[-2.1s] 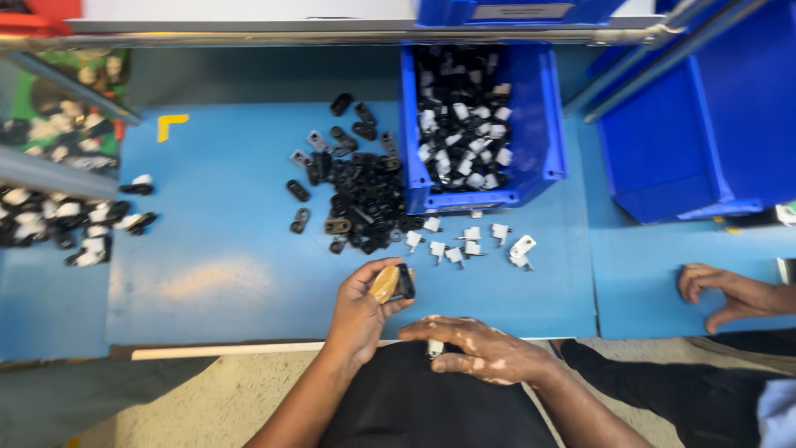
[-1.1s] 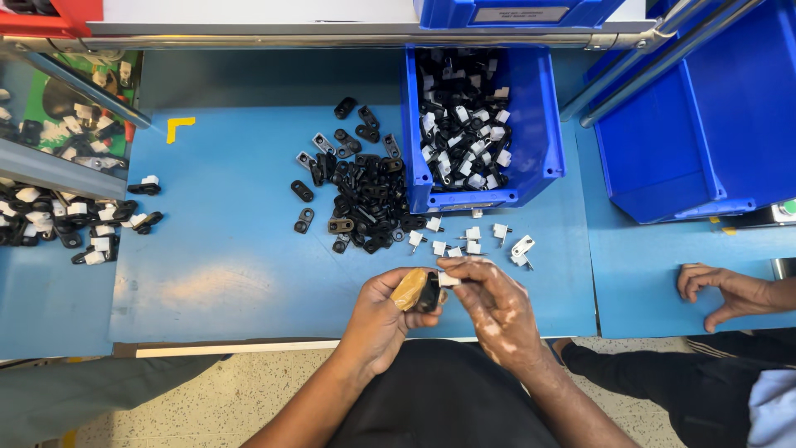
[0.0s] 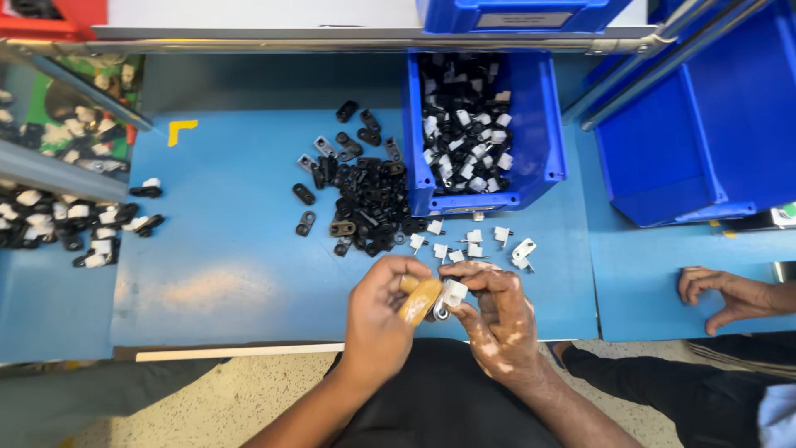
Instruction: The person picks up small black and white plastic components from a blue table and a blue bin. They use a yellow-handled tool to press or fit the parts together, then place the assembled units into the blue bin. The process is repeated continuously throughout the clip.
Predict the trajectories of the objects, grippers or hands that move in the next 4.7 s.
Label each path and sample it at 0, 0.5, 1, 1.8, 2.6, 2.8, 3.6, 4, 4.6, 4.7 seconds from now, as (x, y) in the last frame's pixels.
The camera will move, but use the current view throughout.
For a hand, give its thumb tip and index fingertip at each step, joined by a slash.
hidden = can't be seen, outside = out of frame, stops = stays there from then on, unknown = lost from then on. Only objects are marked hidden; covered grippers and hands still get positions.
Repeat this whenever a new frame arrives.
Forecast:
pile of black plastic parts: (367, 199) (367, 199) (367, 199) (367, 199) (367, 199) (367, 199) (367, 199) (367, 199) (378, 225) (384, 226)
black oval plastic part: (434, 306) (444, 294) (440, 278) (443, 282) (448, 281) (430, 298) hidden hidden hidden hidden
white bracket with pin: (453, 294) (472, 314) (471, 287) (438, 318) (445, 306) (441, 311) hidden hidden hidden hidden
left hand: (432, 290)/(429, 267) (433, 299)/(425, 277) (423, 293)/(411, 273) (434, 278)/(419, 254) (431, 304)/(421, 264) (400, 290)/(400, 265) (361, 226)/(341, 202) (359, 214)/(346, 195) (417, 124)/(400, 102) (444, 145)/(435, 130)
right hand: (452, 306)/(470, 282) (452, 311)/(460, 299) (443, 291)/(454, 272) (419, 324)/(451, 294) (417, 330)/(447, 289) (438, 318)/(446, 281) (436, 249)/(437, 230) (434, 238)/(433, 207) (432, 270)/(449, 243) (448, 276)/(461, 258)

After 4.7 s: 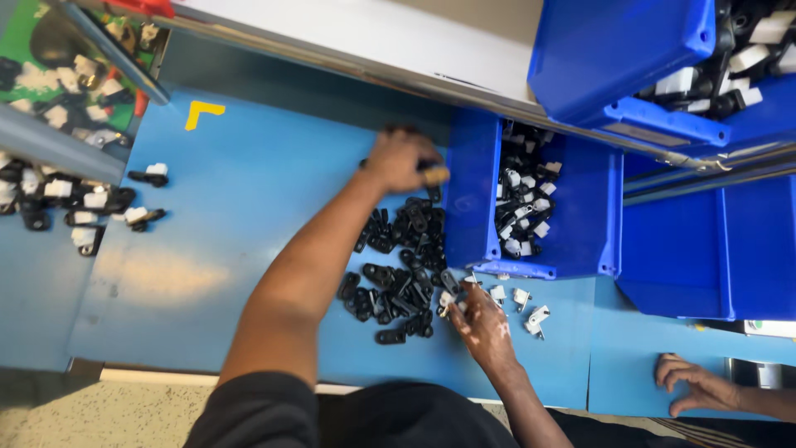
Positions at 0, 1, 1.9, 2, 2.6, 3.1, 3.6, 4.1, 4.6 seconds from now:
pile of black plastic parts: (400, 261) (371, 263) (406, 273) (412, 272) (445, 274) stops
black oval plastic part: hidden hidden hidden hidden (387, 232) (453, 305) (453, 322) (473, 297) (482, 303)
white bracket with pin: hidden hidden hidden (446, 291) (478, 315) (474, 308) (480, 318) (483, 308) (491, 312)
left hand: (449, 179)/(438, 163) (393, 215)/(380, 177) (371, 229)/(376, 217) (375, 236)/(378, 225) (380, 233)/(375, 217) (449, 329)/(454, 284) (448, 318)/(461, 309) (462, 322)/(464, 286) (476, 314)/(462, 300)
right hand: (451, 305)/(462, 287) (455, 275)/(444, 243) (434, 293)/(421, 254) (436, 298)/(435, 265) (476, 319)/(469, 309) (472, 322)/(481, 297) (486, 327)/(487, 317) (483, 324)/(495, 299) (480, 329)/(503, 308)

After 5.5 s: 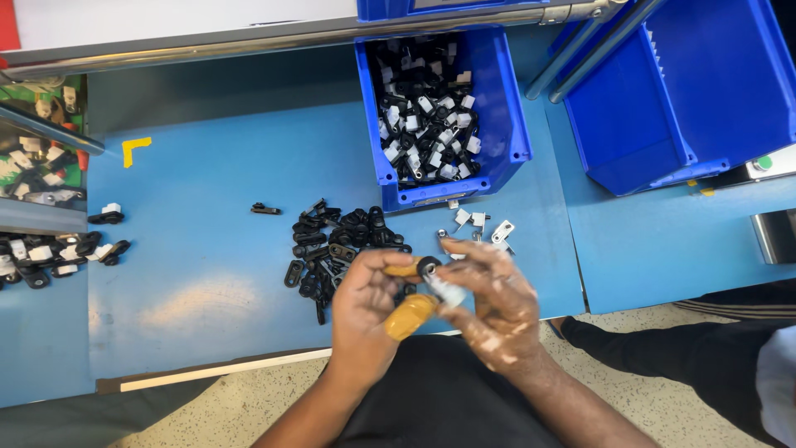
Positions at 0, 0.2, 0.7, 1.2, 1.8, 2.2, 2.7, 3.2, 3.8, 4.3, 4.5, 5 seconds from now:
black oval plastic part: (428, 268) (433, 285) (422, 299) hidden hidden hidden hidden hidden hidden hidden hidden hidden
white bracket with pin: (448, 290) (443, 306) (430, 305) hidden hidden hidden hidden hidden hidden hidden hidden hidden
black oval plastic part: hidden hidden hidden hidden (407, 276) (410, 280) (426, 285) (431, 281) (447, 282) (448, 271) (447, 272) (467, 272)
white bracket with pin: hidden hidden hidden (471, 262) (471, 262) (444, 279) (450, 275) (428, 270) (462, 282) (484, 285) (464, 301) (469, 296)
left hand: (423, 295)/(405, 266) (417, 283)/(407, 259) (395, 298)/(406, 273) (358, 325)/(359, 305) (394, 294)/(406, 255) (394, 295)/(411, 258) (416, 282)/(428, 285) (421, 298)/(421, 263) (433, 299)/(425, 276) (433, 293)/(424, 268) (436, 279)/(428, 260) (439, 291)/(436, 260)
right hand: (432, 311)/(442, 281) (425, 326)/(447, 290) (425, 331)/(443, 298) (477, 280)/(484, 254) (455, 278)/(469, 260) (444, 285)/(436, 271) (453, 287)/(447, 278) (443, 295)/(448, 266) (449, 303)/(464, 274) (448, 307)/(461, 277) (436, 318)/(457, 286) (439, 318)/(470, 284)

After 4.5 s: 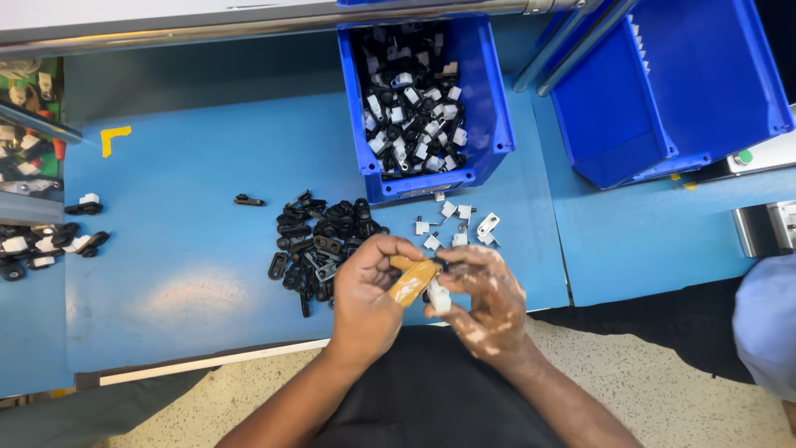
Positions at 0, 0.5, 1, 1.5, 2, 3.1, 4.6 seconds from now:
black oval plastic part: (435, 266) (455, 265) hidden hidden hidden hidden hidden
black oval plastic part: hidden hidden hidden (411, 262) (422, 266) (440, 289) (446, 267)
white bracket with pin: (432, 243) (432, 243) (432, 243) (441, 248) (437, 266) (481, 301) (448, 287)
left hand: (425, 273)/(417, 254) (428, 285)/(424, 254) (401, 288)/(401, 276) (400, 259)/(413, 243) (418, 282)/(422, 260) (428, 308)/(414, 276) (438, 284)/(431, 256)
right hand: (426, 312)/(445, 279) (428, 312)/(458, 278) (442, 248)/(455, 214) (440, 261)/(436, 246) (437, 274)/(434, 258) (437, 314)/(451, 288) (426, 314)/(454, 278)

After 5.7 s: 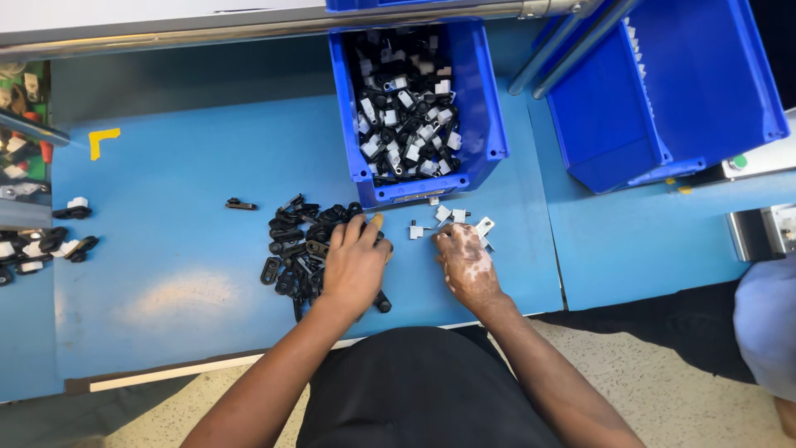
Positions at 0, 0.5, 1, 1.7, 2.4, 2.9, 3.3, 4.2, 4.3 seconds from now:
black oval plastic part: hidden (387, 248) (422, 276) (409, 295) (415, 279) (420, 292) (434, 290) (429, 271) (426, 278)
white bracket with pin: (446, 231) (442, 259) (435, 263) (432, 276) (429, 276) (436, 285) (455, 289) (429, 299) (430, 301)
left hand: (385, 257)/(385, 247) (374, 260)/(383, 245) (406, 282)/(410, 263) (401, 280)/(415, 278) (414, 297)/(412, 270) (413, 289)/(403, 260) (415, 303)/(408, 277) (419, 282)/(410, 260) (410, 283)/(407, 263)
right hand: (441, 254)/(436, 236) (439, 268)/(438, 248) (440, 278)/(441, 254) (428, 292)/(429, 262) (427, 292)/(435, 266) (425, 300)/(449, 272) (431, 307)/(461, 274) (415, 315)/(434, 284) (413, 319)/(442, 289)

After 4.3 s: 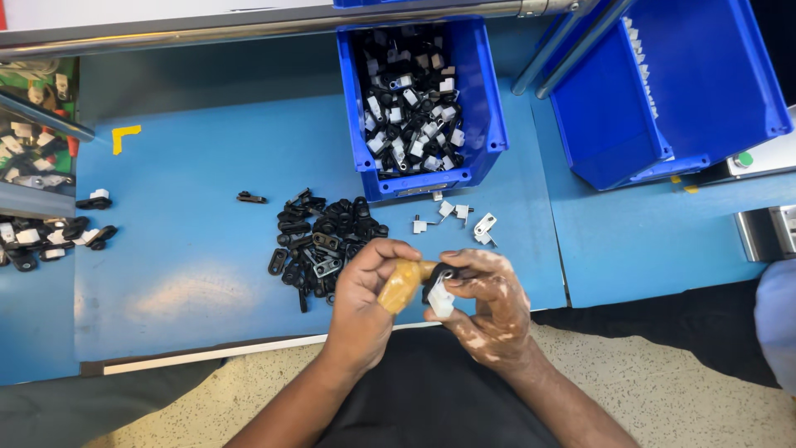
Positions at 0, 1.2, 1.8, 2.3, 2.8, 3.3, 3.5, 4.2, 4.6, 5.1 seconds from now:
black oval plastic part: hidden (392, 237) (420, 276) (424, 272) (426, 276) (434, 270) (441, 268) (446, 281) (446, 285) (439, 277)
white bracket with pin: hidden (452, 244) (447, 264) (451, 264) (449, 268) (448, 273) (448, 284) (468, 288) (479, 287) (436, 301)
left hand: (420, 281)/(418, 261) (392, 256)/(401, 229) (413, 272)/(426, 259) (417, 267)/(429, 268) (419, 268)/(431, 279) (432, 293)/(426, 257) (436, 291)/(427, 253) (436, 297)/(428, 273) (428, 281)/(418, 262) (420, 275)/(419, 254)
right hand: (424, 317)/(453, 287) (450, 252)/(452, 237) (443, 278)/(442, 250) (449, 273)/(453, 252) (451, 290)/(443, 281) (445, 292)/(457, 261) (439, 301)/(461, 270) (447, 298)/(472, 270) (441, 289)/(455, 275) (426, 304)/(453, 285)

